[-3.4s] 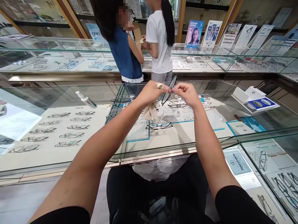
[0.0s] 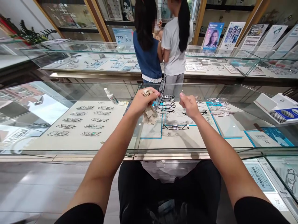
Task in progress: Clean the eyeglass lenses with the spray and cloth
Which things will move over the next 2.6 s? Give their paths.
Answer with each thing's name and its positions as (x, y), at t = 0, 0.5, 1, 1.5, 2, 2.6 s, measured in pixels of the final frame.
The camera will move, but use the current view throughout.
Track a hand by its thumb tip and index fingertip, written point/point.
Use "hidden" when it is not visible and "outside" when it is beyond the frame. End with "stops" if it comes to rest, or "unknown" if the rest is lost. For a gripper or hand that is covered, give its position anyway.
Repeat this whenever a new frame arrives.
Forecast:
black thin-framed eyeglasses: (161, 92) (164, 99) (165, 100) (164, 98) (167, 101) (169, 101)
beige cleaning cloth: (149, 111) (154, 116) stops
left hand: (161, 93)/(158, 97) (164, 100)/(162, 103) (167, 101)/(164, 104) (165, 101)/(164, 104) (167, 102)/(165, 105) (168, 102)/(166, 105)
right hand: (181, 93)/(188, 106) (165, 105)/(168, 107) (167, 106)/(171, 107) (187, 91)/(187, 93) (171, 99)/(171, 100) (173, 96)/(177, 99)

